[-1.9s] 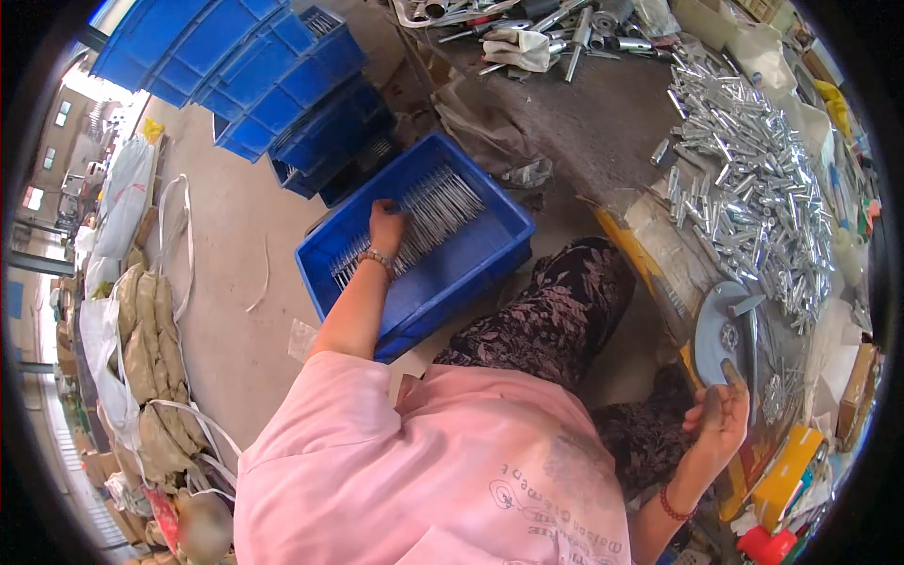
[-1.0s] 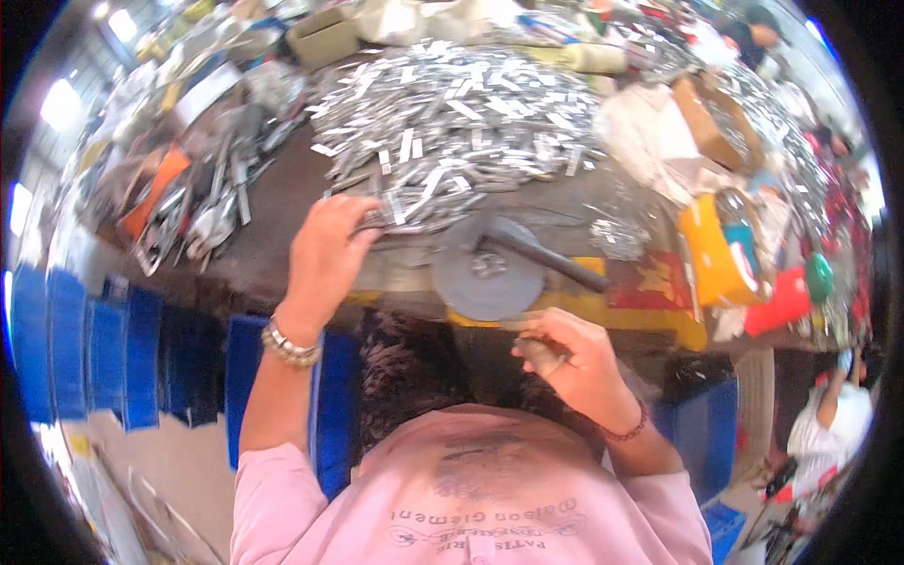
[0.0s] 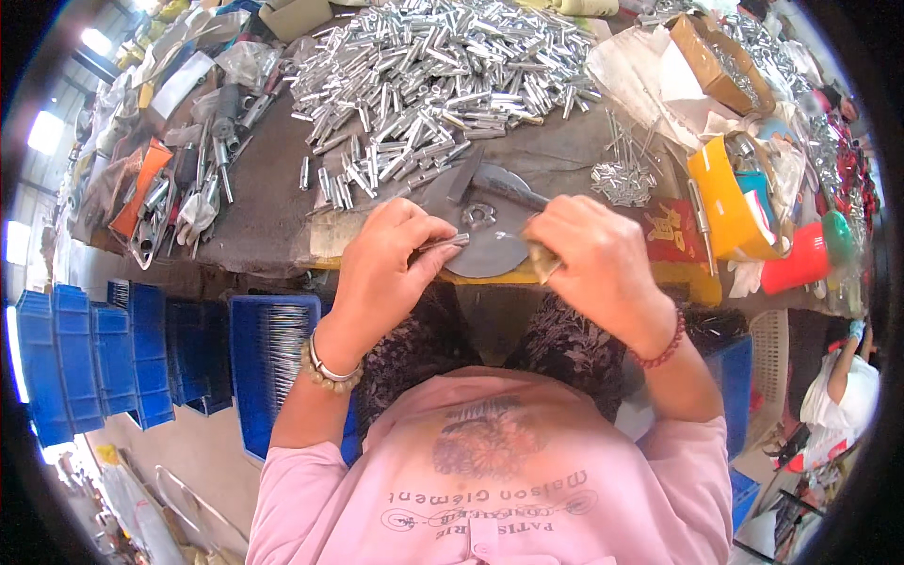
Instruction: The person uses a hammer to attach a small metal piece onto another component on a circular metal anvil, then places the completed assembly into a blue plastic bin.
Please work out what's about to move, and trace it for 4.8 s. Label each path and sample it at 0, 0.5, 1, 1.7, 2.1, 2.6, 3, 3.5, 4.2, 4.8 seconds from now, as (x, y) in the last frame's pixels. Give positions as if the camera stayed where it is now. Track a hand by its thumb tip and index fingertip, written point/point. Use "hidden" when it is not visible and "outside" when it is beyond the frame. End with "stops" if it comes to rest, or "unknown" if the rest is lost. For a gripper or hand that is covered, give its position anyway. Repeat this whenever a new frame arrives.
dark metal hammer: (516, 194) (516, 194) (516, 194) (516, 194) (516, 194) (513, 193) (511, 192) (509, 191) (523, 238) (567, 235)
thin metal rod: (561, 176) (485, 242) (485, 245) (505, 245) stops
right hand: (546, 249)/(540, 238) (516, 255)/(519, 255) (514, 255)/(516, 255) (614, 199)/(607, 189) (604, 198)/(599, 186) (483, 234)/(463, 210) (486, 237)/(464, 199) (525, 219)/(506, 181) (561, 275)/(542, 249) (578, 277)/(572, 249)

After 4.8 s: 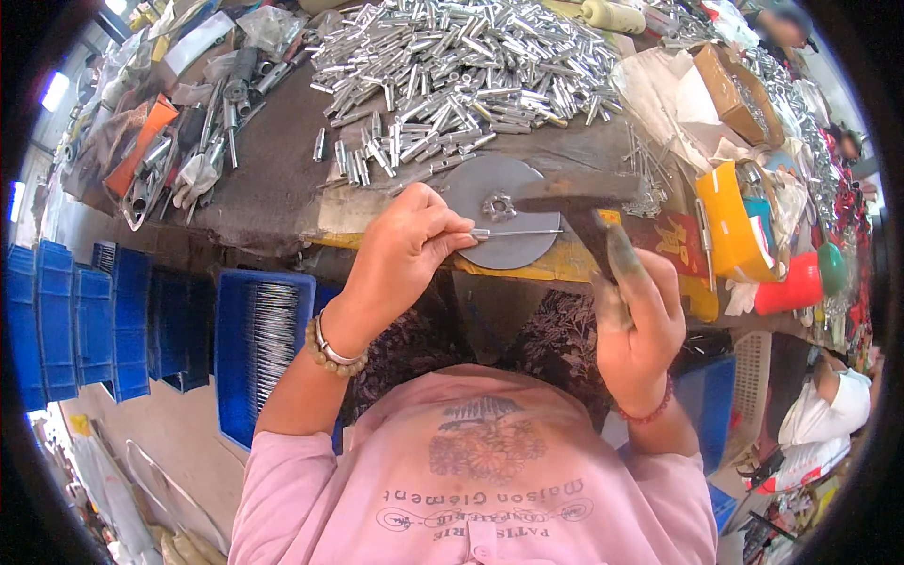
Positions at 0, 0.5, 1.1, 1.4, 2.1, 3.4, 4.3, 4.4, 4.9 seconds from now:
dark metal hammer: (590, 233) (551, 222) (570, 233) (603, 208) (556, 178) (540, 171) (549, 200) stops
short silver metal tube: (469, 234) (465, 240) (468, 236) (481, 199) (479, 181) (477, 186) (475, 238) (476, 237) (449, 250)
thin metal rod: (525, 233) (518, 238) (522, 241) (532, 198) (518, 174) (520, 182) (502, 270) (497, 282) (465, 299)
left hand: (467, 243)/(462, 228) (456, 247)/(460, 233) (448, 249)/(474, 234) (461, 215)/(483, 193) (477, 188)/(471, 178) (471, 194)/(464, 183) (462, 236)/(464, 214) (450, 252)/(455, 229) (454, 278)/(428, 229)
right hand: (596, 276)/(599, 246) (577, 265)/(569, 215) (584, 270)/(585, 223) (603, 252)/(607, 206) (586, 229)/(564, 193) (568, 214)/(555, 170) (529, 291)/(533, 279) (517, 309)/(514, 294) (477, 332)/(470, 312)

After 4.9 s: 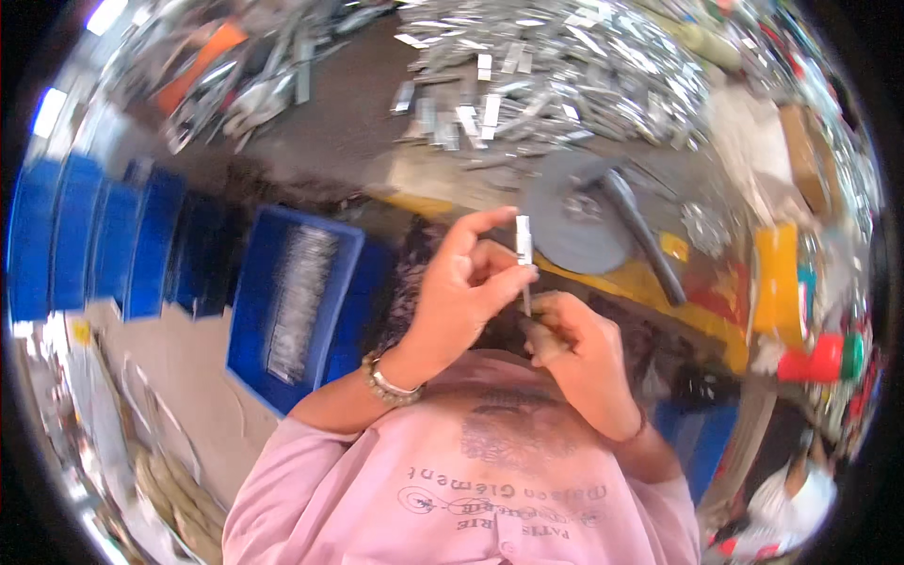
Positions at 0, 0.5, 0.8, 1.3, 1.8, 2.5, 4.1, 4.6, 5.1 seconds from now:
short silver metal tube: (524, 240) (310, 292) (299, 296) hidden hidden hidden hidden hidden hidden
thin metal rod: (527, 294) (335, 302) hidden hidden hidden hidden hidden hidden hidden
short silver metal tube: hidden hidden hidden hidden (487, 161) (541, 229) stops
left hand: (524, 271)/(507, 213) (315, 285)/(302, 276) (294, 286)/(280, 286) (265, 245)/(263, 246) (478, 169)/(467, 159) (533, 238)/(531, 222) (537, 235)/(542, 218) (528, 235)/(536, 219) (537, 234)/(541, 220)
right hand: (529, 329)/(527, 307) (621, 259)/(619, 239) (628, 259)/(627, 238) (602, 276)/(594, 257) (625, 302)/(629, 281) (730, 218)/(728, 195) (607, 254)/(606, 250) (702, 228)/(700, 222) (691, 238)/(687, 222)

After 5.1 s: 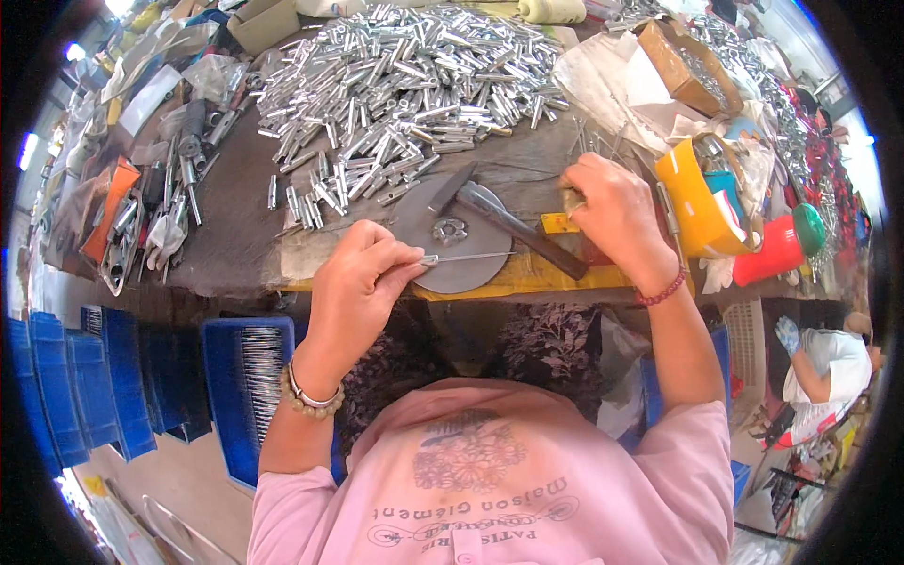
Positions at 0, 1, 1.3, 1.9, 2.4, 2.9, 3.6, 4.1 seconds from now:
dark metal hammer: (510, 223) (510, 223) (510, 223) (510, 223) (523, 228) (492, 230) stops
short silver metal tube: (420, 261) (424, 259) (426, 258) (425, 257) (424, 255) (423, 256) (434, 265) (383, 269)
thin metal rod: (475, 256) (459, 256) (464, 255) (474, 254) (482, 253) (474, 251) (457, 309) (415, 338)
left hand: (416, 270)/(413, 256) (420, 267)/(416, 254) (417, 266)/(416, 251) (420, 263)/(414, 255) (417, 265)/(414, 249) (414, 266)/(412, 251) (418, 297)/(404, 254) (396, 300)/(361, 252)
right hand: (577, 200)/(566, 188) (462, 233)/(442, 208) (450, 247)/(429, 197) (441, 263)/(404, 221) (543, 250)/(524, 208) (515, 257)/(494, 221) (469, 343)/(463, 330) (468, 340)/(453, 312)

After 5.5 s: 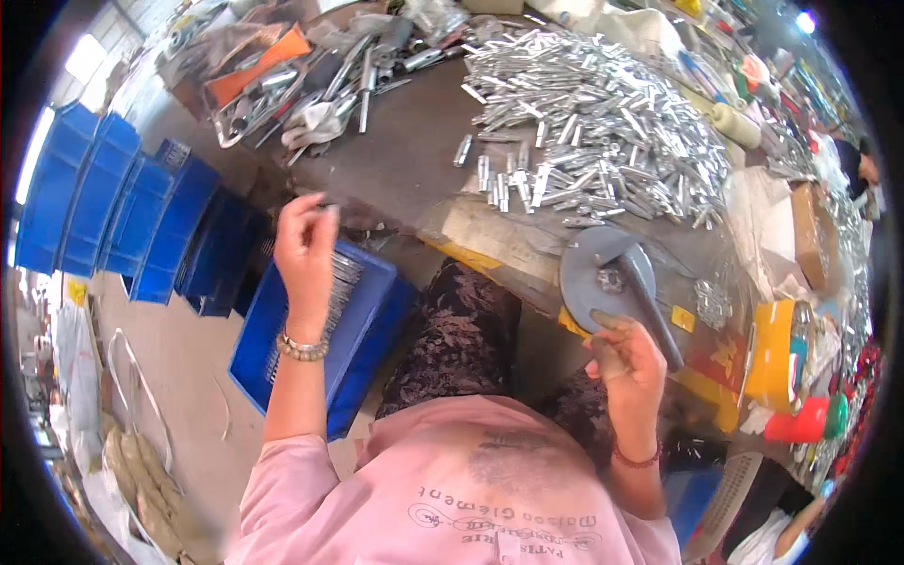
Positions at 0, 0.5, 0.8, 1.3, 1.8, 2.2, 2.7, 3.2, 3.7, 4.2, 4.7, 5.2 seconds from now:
short silver metal tube: hidden (472, 171) (471, 177) (551, 248) (577, 290) (574, 285) (575, 289) (569, 288) (571, 289) stops
left hand: (333, 212)/(325, 200) (472, 203)/(469, 156) (477, 204)/(469, 161) (541, 253)/(556, 240) (566, 296)/(577, 279) stops
right hand: (597, 343)/(598, 323) (613, 377)/(616, 354) (715, 317)/(715, 300) (719, 260)/(715, 249) (629, 331)/(628, 326) (624, 326)/(627, 326) (621, 325)/(623, 329) (622, 325)/(621, 319) (691, 301)/(693, 294) (615, 300)/(622, 281) (606, 299)/(604, 256) (658, 311)/(668, 275)

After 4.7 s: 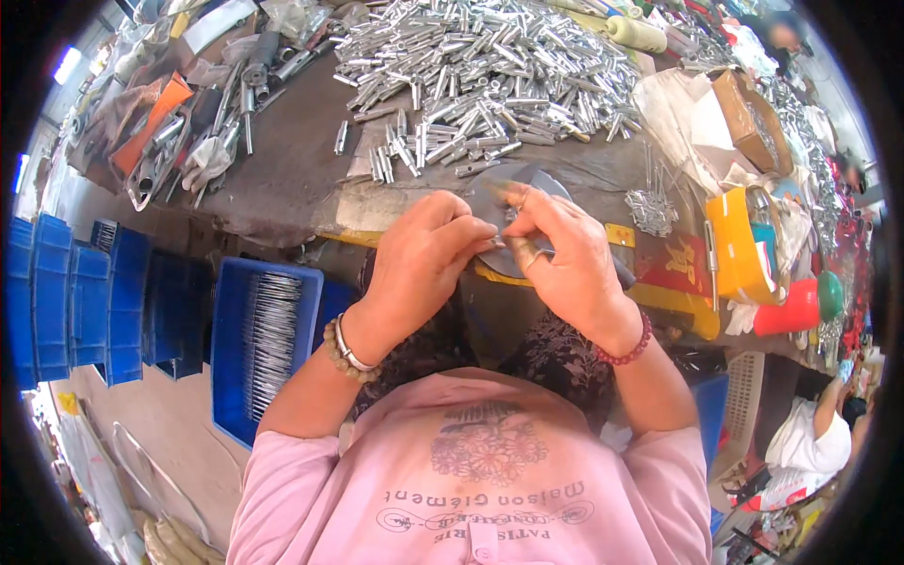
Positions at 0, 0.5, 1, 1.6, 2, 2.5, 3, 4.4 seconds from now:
dark metal hammer: (574, 209) (566, 207) (572, 260) (575, 217) (581, 222) stops
short silver metal tube: (486, 242) (489, 237) (489, 236) (487, 240) (488, 245) (437, 250) (273, 352) hidden
thin metal rod: (539, 249) (540, 248) (531, 245) (533, 249) (508, 297) (458, 321) (302, 361) hidden
left hand: (484, 246)/(483, 233) (479, 244)/(483, 230) (482, 242)/(482, 228) (482, 245)/(482, 232) (465, 264)/(465, 226) (440, 278)/(416, 227) (275, 351)/(261, 350) (339, 149)/(330, 112)
right hand: (521, 239)/(501, 196) (587, 235)/(583, 194) (585, 299)/(578, 261) (578, 261)/(569, 238) (510, 335)/(507, 315) (488, 348)/(477, 313) (560, 264)/(562, 236) (573, 310)/(565, 290)

